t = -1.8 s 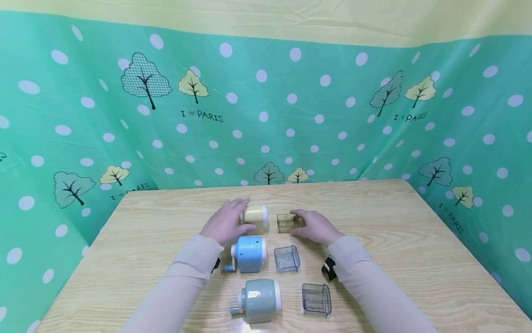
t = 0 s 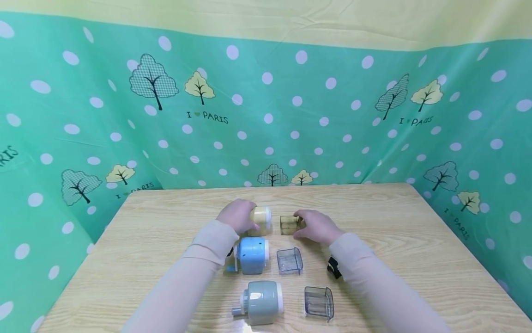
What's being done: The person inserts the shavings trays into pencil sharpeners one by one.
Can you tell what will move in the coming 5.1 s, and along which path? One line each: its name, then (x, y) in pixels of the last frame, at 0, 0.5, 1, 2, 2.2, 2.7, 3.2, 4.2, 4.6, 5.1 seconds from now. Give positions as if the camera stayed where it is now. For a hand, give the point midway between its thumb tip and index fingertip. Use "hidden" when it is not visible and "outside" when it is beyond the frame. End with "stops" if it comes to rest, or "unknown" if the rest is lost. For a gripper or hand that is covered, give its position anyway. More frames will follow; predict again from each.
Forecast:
translucent yellow shavings tray: (290, 225) (285, 224) (282, 225) (279, 224) (278, 225) stops
right hand: (291, 227) (286, 228) (282, 228) (277, 229) (277, 228) (275, 228) (274, 228) (269, 228) stops

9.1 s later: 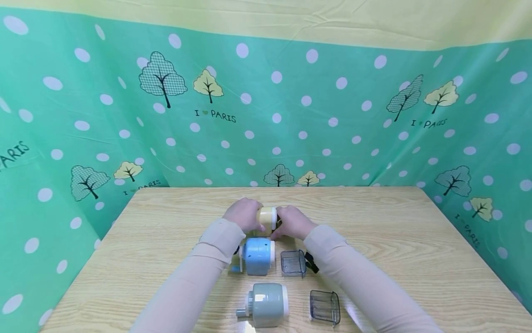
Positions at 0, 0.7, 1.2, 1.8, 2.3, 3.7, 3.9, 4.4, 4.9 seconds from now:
translucent yellow shavings tray: (277, 226) (276, 227) (273, 228) (271, 228) (270, 228) hidden hidden hidden (266, 228)
left hand: (260, 225) (260, 225) (260, 226) (260, 226) (261, 226) (264, 217) (263, 217) (270, 228) (268, 233)
right hand: (269, 231) (268, 231) (267, 231) (267, 231) (267, 232) (273, 223) (278, 227) (283, 246) (288, 259)

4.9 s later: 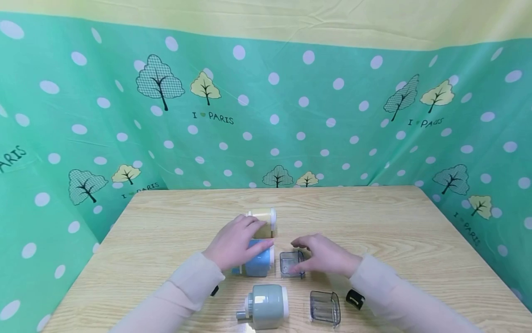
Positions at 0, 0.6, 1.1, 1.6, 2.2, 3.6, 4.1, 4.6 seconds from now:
left hand: (266, 234) (268, 245) (267, 255) stops

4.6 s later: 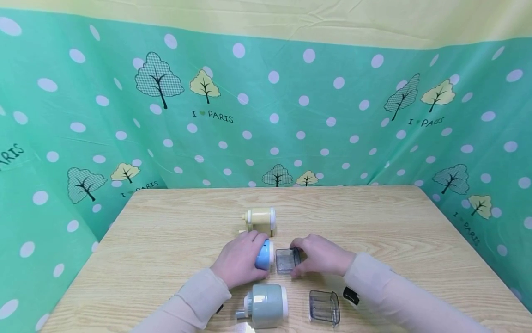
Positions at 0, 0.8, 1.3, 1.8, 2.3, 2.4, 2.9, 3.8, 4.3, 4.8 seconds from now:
translucent blue shavings tray: (288, 261) (285, 259) (283, 260) (281, 259) stops
right hand: (287, 265) (282, 264) (280, 263) (278, 264) (277, 264) (277, 264) (276, 265) (273, 266) stops

